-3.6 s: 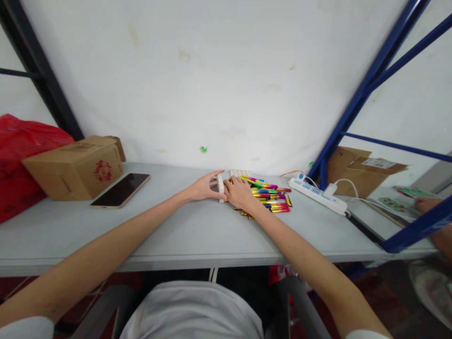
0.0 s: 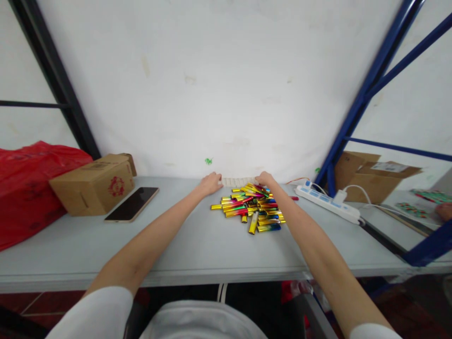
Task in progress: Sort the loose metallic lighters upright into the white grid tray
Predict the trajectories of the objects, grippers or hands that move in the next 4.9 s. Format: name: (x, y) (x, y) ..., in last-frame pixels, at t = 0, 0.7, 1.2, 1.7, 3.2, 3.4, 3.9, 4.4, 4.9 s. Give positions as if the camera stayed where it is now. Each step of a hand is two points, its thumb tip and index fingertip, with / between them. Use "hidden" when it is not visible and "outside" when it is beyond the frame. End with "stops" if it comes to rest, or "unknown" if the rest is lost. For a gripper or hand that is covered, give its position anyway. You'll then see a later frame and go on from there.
white grid tray: hidden (234, 177) (215, 222) (207, 228) (223, 209) stops
magenta and gold lighter: hidden hidden hidden hidden (262, 180) (262, 178) (238, 181) (230, 193) (226, 195)
left hand: (222, 185)/(220, 181) (232, 191)/(225, 171) (205, 233)/(210, 211) (193, 241)/(200, 220) (213, 222)/(216, 202) (213, 222)/(216, 202) (213, 222)/(210, 205) stops

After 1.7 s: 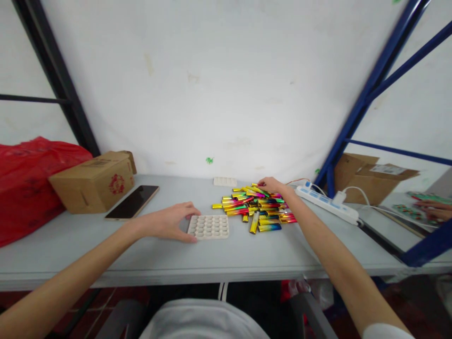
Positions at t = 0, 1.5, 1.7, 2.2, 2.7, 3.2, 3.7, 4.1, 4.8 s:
white grid tray: (209, 227) (225, 208) stops
magenta and gold lighter: hidden (263, 180) (263, 178) (240, 181) (231, 193) (228, 194) (218, 192) (216, 195) (212, 195)
left hand: (194, 241)/(201, 219) (214, 222)/(217, 201) (214, 221)/(217, 201) (214, 221)/(211, 205) stops
right hand: (259, 188)/(258, 188) (262, 182)/(261, 182) (263, 180)/(262, 180) (236, 176)/(239, 184) (224, 180)/(230, 197) (225, 185)/(230, 200) (216, 190)/(217, 196) (217, 192)/(219, 196) (213, 193)/(213, 194)

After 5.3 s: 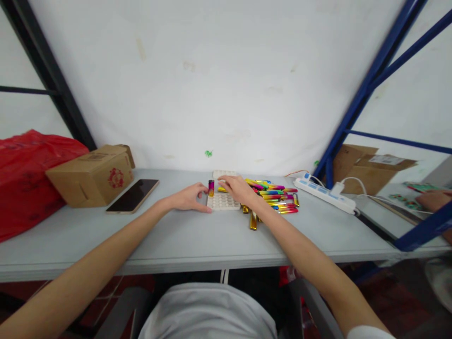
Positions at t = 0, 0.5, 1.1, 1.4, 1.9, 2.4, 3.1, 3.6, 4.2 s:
blue and gold lighter: hidden hidden (238, 183) (240, 177) (234, 168) (229, 176) (236, 182) (232, 184) (220, 189)
right hand: (219, 183)/(218, 182) (238, 188)/(237, 185) (238, 188)/(239, 187) (245, 166)/(248, 172) (236, 172)/(238, 168) (225, 180)/(227, 178) (231, 170)/(237, 185) (230, 169)/(230, 187) (215, 185)/(221, 190)

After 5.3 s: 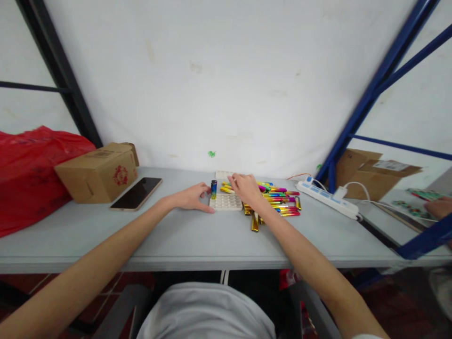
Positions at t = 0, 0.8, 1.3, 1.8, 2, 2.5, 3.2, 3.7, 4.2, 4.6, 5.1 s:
magenta and gold lighter: hidden (247, 179) (233, 186) (232, 187) (231, 187) (221, 200) (216, 197) (213, 194) stops
red and gold lighter: hidden hidden hidden hidden hidden hidden hidden hidden (246, 196) (242, 177) (228, 185)
right hand: (230, 181)/(232, 183) (242, 179)/(244, 179) (227, 178)/(228, 189) (222, 186)/(233, 195) (223, 185)/(232, 194) (217, 188)/(224, 199) (214, 194)/(220, 194) (228, 191)/(233, 195) (249, 197)/(250, 198) (237, 180)/(240, 181) (221, 183)/(225, 193)

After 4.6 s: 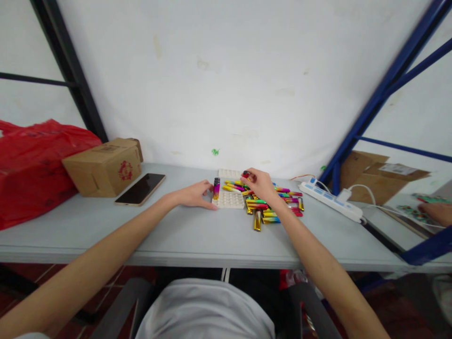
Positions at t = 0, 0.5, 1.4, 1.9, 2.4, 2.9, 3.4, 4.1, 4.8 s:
red and gold lighter: (246, 176) (232, 183) (233, 190) (230, 188) (221, 193) (215, 193) stops
green and gold lighter: hidden hidden hidden hidden hidden hidden hidden (251, 175) (239, 187)
right hand: (241, 179)/(244, 180) (225, 181)/(228, 191) (224, 186)/(234, 197) (223, 185)/(226, 193) (218, 188)/(224, 197) (210, 198)/(219, 193) (255, 205)/(254, 203) (244, 178)/(244, 175) (230, 184)/(240, 193)

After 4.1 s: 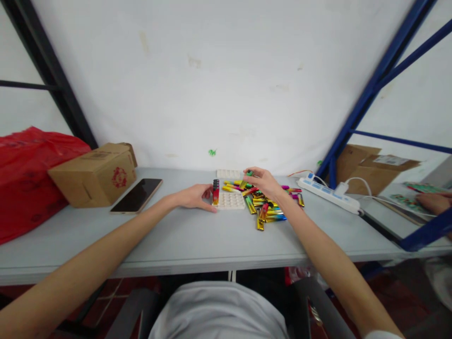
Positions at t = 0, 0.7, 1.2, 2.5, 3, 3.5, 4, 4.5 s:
green and gold lighter: (250, 174) (239, 187) (236, 187) (230, 198) (219, 201) (217, 200) (217, 200) (210, 197)
right hand: (243, 178)/(243, 175) (230, 185)/(241, 194) (227, 185)/(237, 194) (222, 191)/(231, 198) (216, 200)/(222, 200) (250, 186)/(251, 188) (244, 202)/(243, 195) (244, 201)/(241, 195)

